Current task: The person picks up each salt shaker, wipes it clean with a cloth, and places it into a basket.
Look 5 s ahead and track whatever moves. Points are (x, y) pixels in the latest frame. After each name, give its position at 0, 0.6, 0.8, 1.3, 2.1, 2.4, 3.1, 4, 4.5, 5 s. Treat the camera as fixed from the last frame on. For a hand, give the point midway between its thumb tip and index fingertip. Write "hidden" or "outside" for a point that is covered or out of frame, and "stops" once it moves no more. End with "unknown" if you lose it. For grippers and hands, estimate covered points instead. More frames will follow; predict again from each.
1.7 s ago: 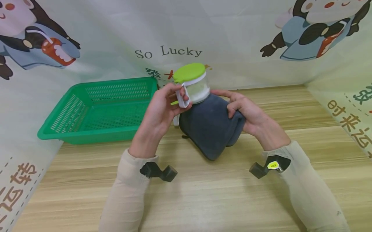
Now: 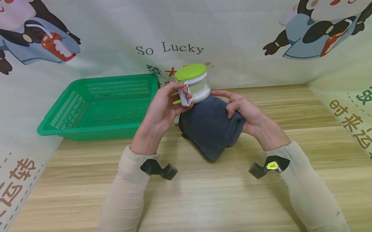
glass salt shaker with green lid: (194, 83) (194, 83) (195, 83) (195, 83) (192, 82) (186, 77) (164, 79) (107, 103) (105, 105) (104, 106)
dark blue-gray cloth: (211, 126) (211, 127) (210, 127) (211, 127) (212, 126) (216, 119) (232, 101) (236, 96) (239, 93) (240, 96)
left hand: (180, 88) (180, 89) (180, 89) (179, 88) (176, 87) (172, 85) (150, 84) (104, 95) (101, 109) (112, 92)
right hand: (213, 106) (213, 106) (213, 106) (213, 106) (214, 104) (220, 98) (237, 87) (236, 79) (239, 77) (240, 76)

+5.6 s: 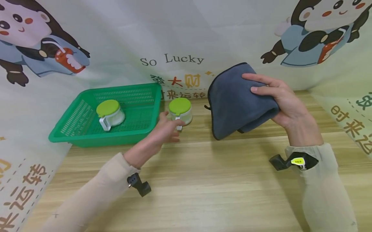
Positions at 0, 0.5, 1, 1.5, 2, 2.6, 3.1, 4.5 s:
glass salt shaker with green lid: (181, 111) (182, 111) (184, 110) (191, 102) (193, 103) (188, 101) (184, 101) (188, 105)
dark blue-gray cloth: (239, 101) (238, 103) (237, 105) (234, 105) (222, 115) (215, 112) (213, 113) (220, 113)
left hand: (171, 116) (178, 120) (178, 115) (185, 111) (191, 113) (194, 113) (195, 113) (197, 115)
right hand: (238, 85) (238, 84) (235, 85) (227, 88) (210, 104) (206, 104) (205, 105) (211, 103)

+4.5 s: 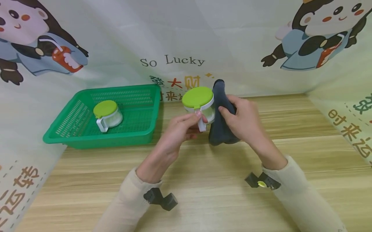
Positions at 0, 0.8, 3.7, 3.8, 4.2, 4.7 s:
glass salt shaker with green lid: (199, 105) (194, 103) (227, 125) (224, 123) (208, 107) (191, 97)
dark blue-gray cloth: (221, 115) (215, 118) hidden (232, 130) (238, 122) (224, 129)
left hand: (199, 117) (195, 116) (191, 124) (189, 122) (191, 115) (188, 109)
right hand: (212, 105) (207, 110) unknown

